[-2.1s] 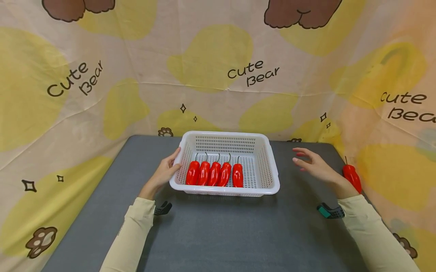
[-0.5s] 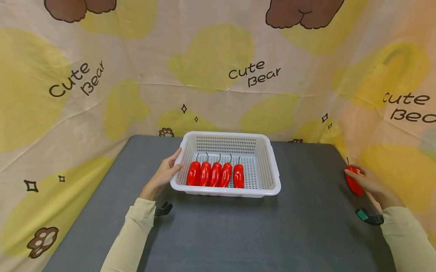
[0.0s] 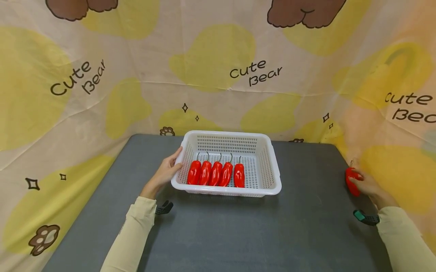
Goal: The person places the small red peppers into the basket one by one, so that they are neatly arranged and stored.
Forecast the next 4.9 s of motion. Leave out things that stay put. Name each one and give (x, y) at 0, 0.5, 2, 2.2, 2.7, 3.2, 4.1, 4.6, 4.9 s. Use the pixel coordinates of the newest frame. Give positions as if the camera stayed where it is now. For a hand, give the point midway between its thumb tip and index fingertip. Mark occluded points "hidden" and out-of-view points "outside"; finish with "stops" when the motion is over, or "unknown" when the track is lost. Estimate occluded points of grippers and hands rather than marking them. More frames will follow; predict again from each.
small red pepper: (351, 180) (347, 181) (332, 173) (328, 172) (320, 169) (315, 168) (308, 167) (303, 165) (300, 163)

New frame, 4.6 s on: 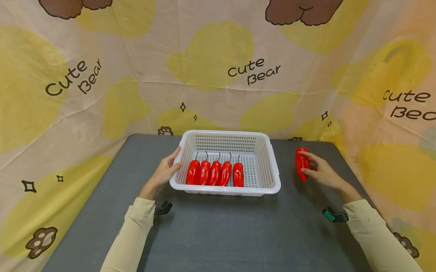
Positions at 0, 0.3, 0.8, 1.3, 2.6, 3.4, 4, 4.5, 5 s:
small red pepper: (302, 164) (299, 162) (293, 159) (285, 157) (256, 161) (247, 170) (246, 174) stops
right hand: (298, 162) (295, 161) (289, 157) (281, 155) (250, 160) (240, 169) (239, 176) stops

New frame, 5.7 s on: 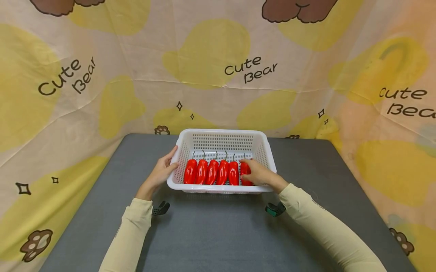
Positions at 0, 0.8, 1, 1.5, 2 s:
right hand: (238, 169) (239, 163) (240, 162) (242, 158) (247, 154)

